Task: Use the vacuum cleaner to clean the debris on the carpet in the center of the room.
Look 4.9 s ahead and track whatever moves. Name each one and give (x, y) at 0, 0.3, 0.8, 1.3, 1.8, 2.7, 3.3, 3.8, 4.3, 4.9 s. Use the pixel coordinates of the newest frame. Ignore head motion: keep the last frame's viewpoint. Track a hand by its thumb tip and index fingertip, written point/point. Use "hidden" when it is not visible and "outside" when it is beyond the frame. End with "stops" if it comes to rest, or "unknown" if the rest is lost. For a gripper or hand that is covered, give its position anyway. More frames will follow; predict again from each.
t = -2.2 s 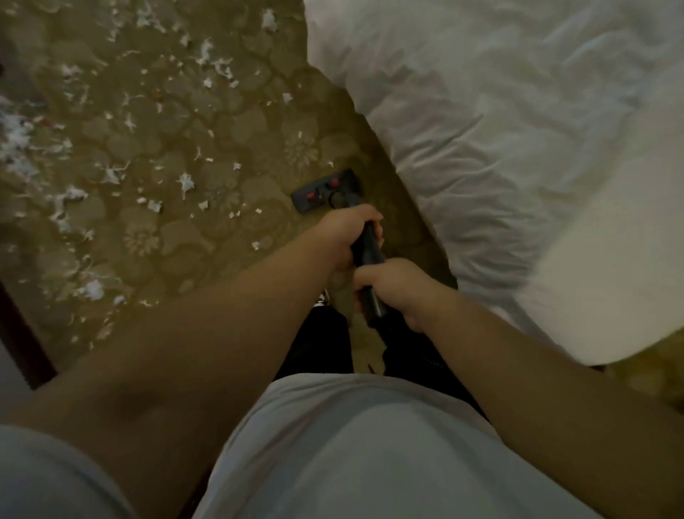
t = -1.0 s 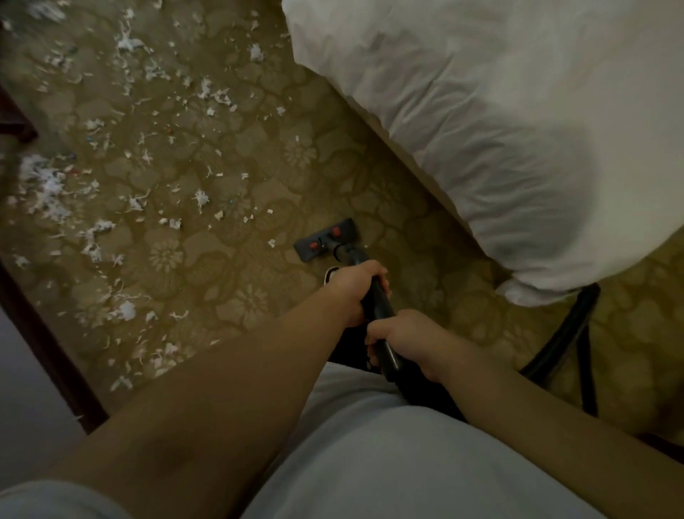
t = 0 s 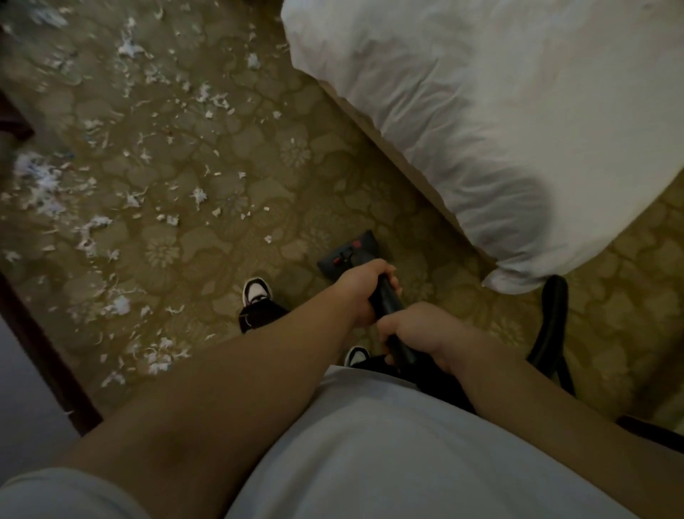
black vacuum cleaner wand with floor head: (385, 296) (279, 241) (88, 148) (72, 142) (260, 196) (334, 201) (107, 87) (100, 63) (238, 52) (194, 68)
left hand: (395, 276)/(394, 278) (290, 223)/(291, 225) (109, 136)/(104, 135) (90, 130)/(86, 128) (273, 184)/(270, 183) (344, 188)/(342, 189) (123, 80)/(114, 76) (113, 56)/(106, 54) (243, 46)/(238, 41) (197, 64)/(195, 62)
right hand: (380, 337)/(383, 337) (271, 273)/(280, 276) (75, 169)/(81, 174) (58, 163)/(73, 174) (248, 224)/(256, 234) (327, 225)/(332, 232) (96, 102)/(106, 113) (90, 75)/(103, 85) (237, 59)/(251, 73) (198, 70)/(212, 82)

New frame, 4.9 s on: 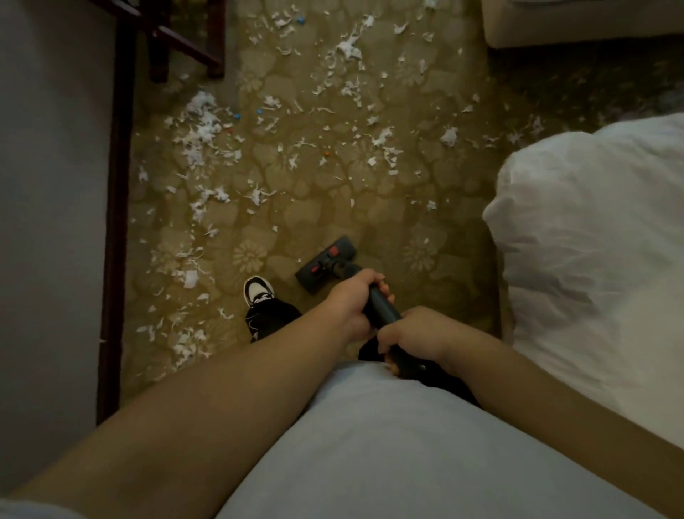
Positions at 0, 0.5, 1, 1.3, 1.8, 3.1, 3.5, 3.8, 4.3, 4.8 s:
black vacuum cleaner wand with floor head: (379, 307) (182, 222) (132, 189) (195, 193) (426, 219) (420, 40) outside (405, 30) (438, 150) (279, 68)
left hand: (387, 283)/(385, 285) (200, 203)/(190, 204) (152, 171)/(141, 172) (215, 176)/(203, 176) (442, 206)/(440, 204) (438, 36)/(436, 37) outside (422, 27)/(421, 25) (459, 143)/(456, 141) (299, 62)/(290, 56)
right hand: (379, 348)/(384, 350) (176, 253)/(179, 255) (122, 215)/(130, 218) (184, 221)/(191, 226) (416, 249)/(416, 255) (400, 50)/(401, 63) outside/(368, 13) (385, 42)/(386, 55) (419, 173)/(419, 184) (265, 89)/(271, 97)

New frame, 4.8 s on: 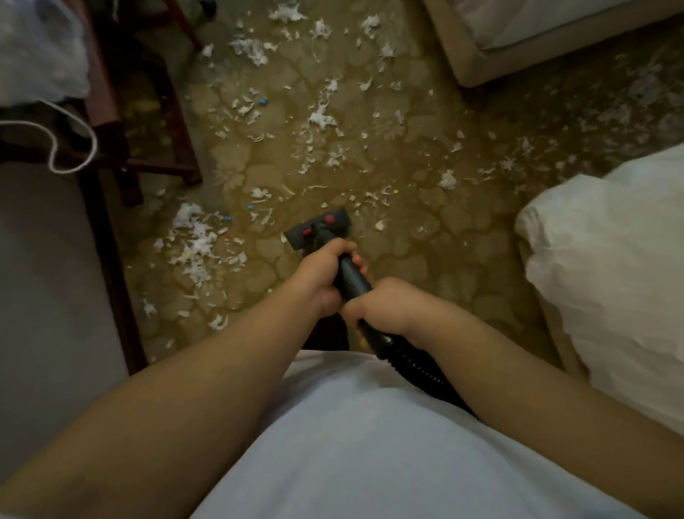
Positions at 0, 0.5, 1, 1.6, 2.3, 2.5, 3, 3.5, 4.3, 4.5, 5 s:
black vacuum cleaner wand with floor head: (351, 278) (175, 254) (206, 245) (431, 250) (511, 234) (452, 201) (272, 159) (271, 187) (503, 292) (496, 294) (309, 277)
left hand: (359, 252)/(354, 257) (183, 229)/(174, 234) (216, 222)/(213, 224) (437, 228)/(431, 229) (513, 214)/(511, 214) (455, 183)/(451, 183) (277, 147)/(271, 147) (273, 170)/(266, 172) (500, 268)/(499, 269) (494, 268)/(492, 270) (309, 252)/(303, 256)
right hand: (354, 321)/(358, 321) (184, 285)/(192, 278) (211, 276)/(217, 273) (439, 288)/(439, 293) (520, 270)/(514, 273) (462, 232)/(458, 237) (284, 180)/(292, 186) (287, 210)/(294, 216) (519, 333)/(520, 329) (508, 337)/(506, 334) (321, 310)/(327, 311)

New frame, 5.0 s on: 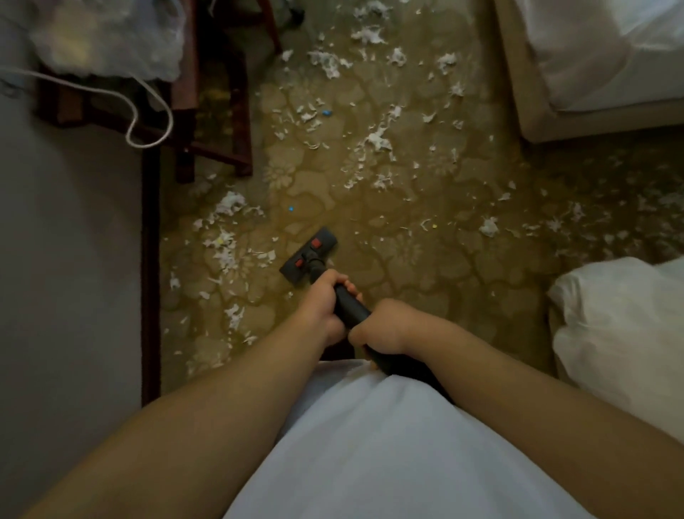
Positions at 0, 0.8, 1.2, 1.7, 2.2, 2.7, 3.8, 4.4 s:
black vacuum cleaner wand with floor head: (349, 307) (206, 316) (293, 371) (408, 421) (279, 472) outside outside outside
left hand: (352, 281)/(347, 284) (210, 292)/(202, 301) (291, 341)/(287, 352) (405, 384)/(403, 398) (272, 432)/(267, 449) outside outside outside
right hand: (356, 344)/(361, 346) (223, 346)/(231, 345) (314, 409)/(319, 400) (431, 474)/(439, 472) outside/(310, 510) outside outside outside

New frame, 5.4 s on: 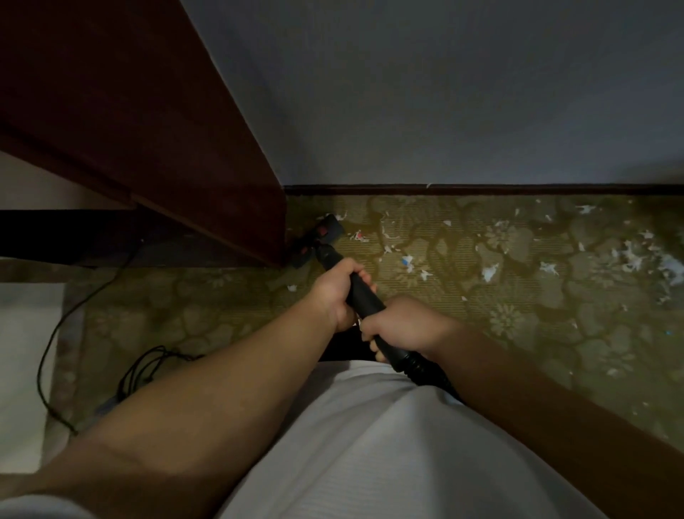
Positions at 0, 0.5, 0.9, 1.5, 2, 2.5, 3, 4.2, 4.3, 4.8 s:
black vacuum cleaner wand with floor head: (362, 297) (453, 354) (610, 502) (550, 447) (390, 280) (366, 257) (495, 374) (482, 316) (465, 288) (458, 253)
left hand: (366, 272)/(361, 276) (460, 325)/(458, 330) (615, 469)/(620, 479) (556, 415)/(558, 422) (398, 260)/(396, 262) (373, 236)/(369, 238) (504, 349)/(506, 354) (492, 296)/(493, 297) (476, 270)/(476, 271) (468, 237)/(469, 236)
right hand: (364, 337)/(368, 337) (451, 401)/(453, 402) outside (545, 500)/(540, 500) (385, 318)/(387, 322) (361, 293)/(363, 295) (482, 420)/(479, 420) (467, 350)/(467, 356) (451, 320)/(450, 325) (444, 281)/(444, 285)

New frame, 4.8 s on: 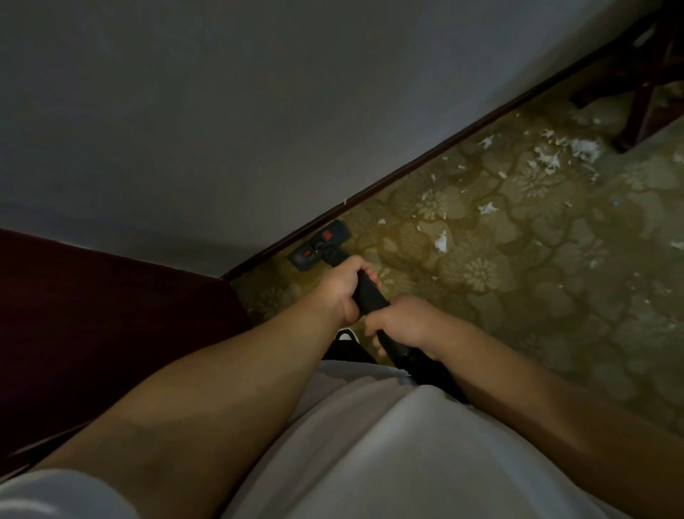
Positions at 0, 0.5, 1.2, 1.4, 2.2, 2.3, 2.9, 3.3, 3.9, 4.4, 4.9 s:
black vacuum cleaner wand with floor head: (368, 295) (575, 330) outside (676, 322) (539, 171) (539, 176) (594, 318) (641, 397) (399, 463) (291, 509) (381, 448)
left hand: (372, 270)/(369, 273) (568, 302)/(574, 306) outside (669, 298)/(680, 303) (543, 161)/(546, 158) (541, 167)/(545, 163) (583, 292)/(588, 297) (632, 366)/(641, 375) (387, 426)/(388, 442) (284, 471)/(279, 488) (371, 409)/(370, 421)
right hand: (367, 333)/(370, 333) (586, 374)/(581, 376) outside outside (536, 199)/(537, 205) (537, 203)/(539, 208) (615, 360)/(611, 366) (661, 453)/(654, 454) (427, 514)/(426, 504) outside (406, 500)/(406, 498)

